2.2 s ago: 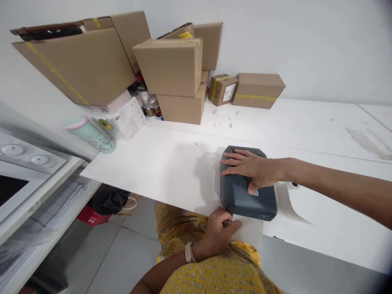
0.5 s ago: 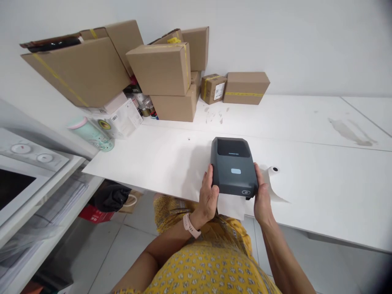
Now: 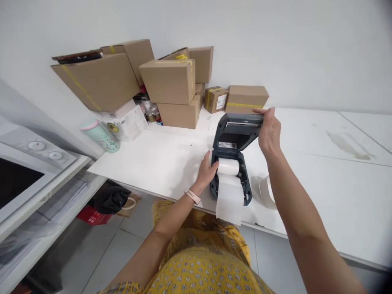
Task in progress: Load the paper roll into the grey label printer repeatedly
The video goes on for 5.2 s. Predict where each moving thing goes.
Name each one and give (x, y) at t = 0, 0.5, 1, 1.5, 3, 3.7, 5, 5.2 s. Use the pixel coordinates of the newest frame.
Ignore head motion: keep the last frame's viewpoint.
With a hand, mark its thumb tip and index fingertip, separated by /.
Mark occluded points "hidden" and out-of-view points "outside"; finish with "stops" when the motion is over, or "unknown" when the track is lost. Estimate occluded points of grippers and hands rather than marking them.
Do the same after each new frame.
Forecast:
large white paper roll: (228, 167) (228, 167) (226, 166) (270, 156) (254, 162) stops
small white paper roll: (271, 179) (271, 179) (271, 179) hidden (243, 172) (232, 173) (226, 174) (226, 173)
left hand: (218, 161)/(211, 149) (218, 161)/(212, 152) (217, 160)/(212, 149) (217, 159)/(212, 147) (217, 160)/(217, 155) (217, 160)/(217, 155) (219, 160)/(219, 155) (220, 160)/(221, 155)
right hand: (273, 108)/(252, 110) (269, 125)/(261, 119) (225, 174)/(218, 160) (263, 162)/(261, 143) (240, 173)/(235, 165) (223, 173)/(220, 171) (222, 198)/(219, 181) (222, 197)/(219, 182)

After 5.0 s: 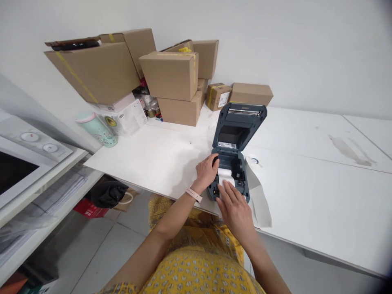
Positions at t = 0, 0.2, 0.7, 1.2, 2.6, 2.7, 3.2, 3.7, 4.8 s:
grey label printer: (232, 154) (232, 153) (233, 153) (233, 153) (232, 155) (232, 156) (230, 174) stops
left hand: (218, 160)/(218, 155) (219, 160)/(220, 155) (220, 160)/(221, 155) (221, 161)/(221, 155) (226, 224)/(226, 207) (225, 223)/(226, 209) (222, 217)/(227, 217) (221, 201)/(224, 188) (237, 205)/(232, 220)
right hand: (219, 199)/(217, 182) (219, 198)/(217, 183) (218, 198)/(218, 186) (218, 199)/(219, 188) (278, 101)/(264, 99) (275, 108)/(258, 107) (249, 201)/(241, 187) (244, 193)/(247, 180) (249, 194)/(238, 181)

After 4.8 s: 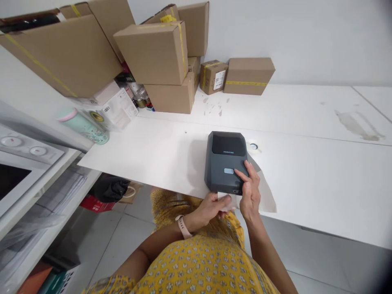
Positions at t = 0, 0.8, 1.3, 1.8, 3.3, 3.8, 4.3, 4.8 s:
grey label printer: (227, 163) (227, 162) (232, 158) (229, 143) stops
large white paper roll: (253, 149) (253, 149) (253, 149) (253, 149) (253, 149) (253, 149) (253, 151) (238, 153)
small white paper roll: hidden hidden hidden (225, 164) (287, 166) (272, 170) stops
left hand: (235, 196)/(231, 209) (201, 185)/(205, 187) (205, 169)/(205, 152) (216, 160)/(212, 143) (209, 160)/(212, 144) (207, 160)/(209, 142) stops
right hand: (247, 183)/(235, 170) (234, 179)/(227, 175) (261, 177)/(267, 152) (255, 86)/(268, 62) (285, 166)/(289, 158) (285, 169)/(288, 159) (251, 157)/(252, 142) unknown

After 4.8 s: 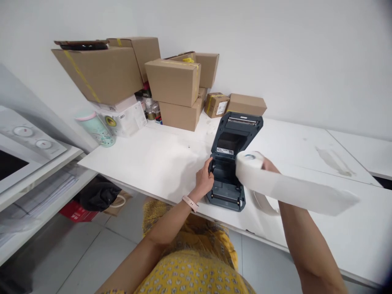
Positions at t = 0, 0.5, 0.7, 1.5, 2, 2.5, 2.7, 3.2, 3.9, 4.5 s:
grey label printer: (232, 161) (231, 160) (231, 159) (231, 158) (230, 158) (230, 158) (231, 158) (230, 158) (231, 160) (231, 178)
large white paper roll: (237, 171) (224, 171) (224, 171) (225, 171) (225, 170) (226, 170) (226, 170) (226, 171) (227, 172) hidden

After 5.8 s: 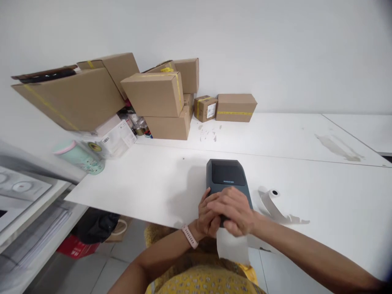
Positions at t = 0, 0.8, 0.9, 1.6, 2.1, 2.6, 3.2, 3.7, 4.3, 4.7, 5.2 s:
grey label printer: (228, 188) (228, 192) (229, 192) (228, 192) (228, 191) (229, 191) (228, 190) (233, 183) (228, 170) stops
large white paper roll: (225, 186) (225, 186) (225, 186) (225, 186) (225, 186) (225, 186) (225, 186) (225, 186) (225, 186) (224, 183) (267, 186)
left hand: (222, 217)/(229, 207) (223, 239)/(220, 247) (232, 246)/(227, 255) (220, 232)/(214, 250) (215, 221)/(205, 199) (217, 223)/(205, 200) (205, 217)/(205, 199) (209, 204)/(203, 188) (208, 193)/(204, 182) (209, 189)/(209, 178) (209, 189)/(209, 178)
right hand: (226, 223)/(204, 208) (241, 207)/(232, 199) (241, 207)/(232, 199) (241, 211)/(231, 204) (231, 214)/(229, 203) (247, 213)/(255, 198) (264, 215)/(251, 195) (264, 188)/(262, 163) (246, 154)/(248, 142) (220, 192)/(212, 172) (260, 189)/(255, 158)

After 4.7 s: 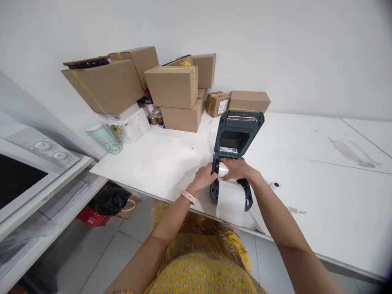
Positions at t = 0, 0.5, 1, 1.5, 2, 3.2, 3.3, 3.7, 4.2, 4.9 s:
large white paper roll: (228, 170) (267, 168) (258, 171) stops
small white paper roll: (275, 187) (275, 188) (276, 188) (276, 189) (232, 172) (225, 175) stops
right hand: (223, 178)/(218, 161) (260, 174)/(259, 147) (252, 174)/(257, 158) (273, 190)/(268, 183) (234, 177)/(232, 170) (226, 194)/(220, 182) (226, 196)/(221, 183) (227, 203)/(222, 188) (231, 206)/(223, 192) (227, 207)/(224, 195)

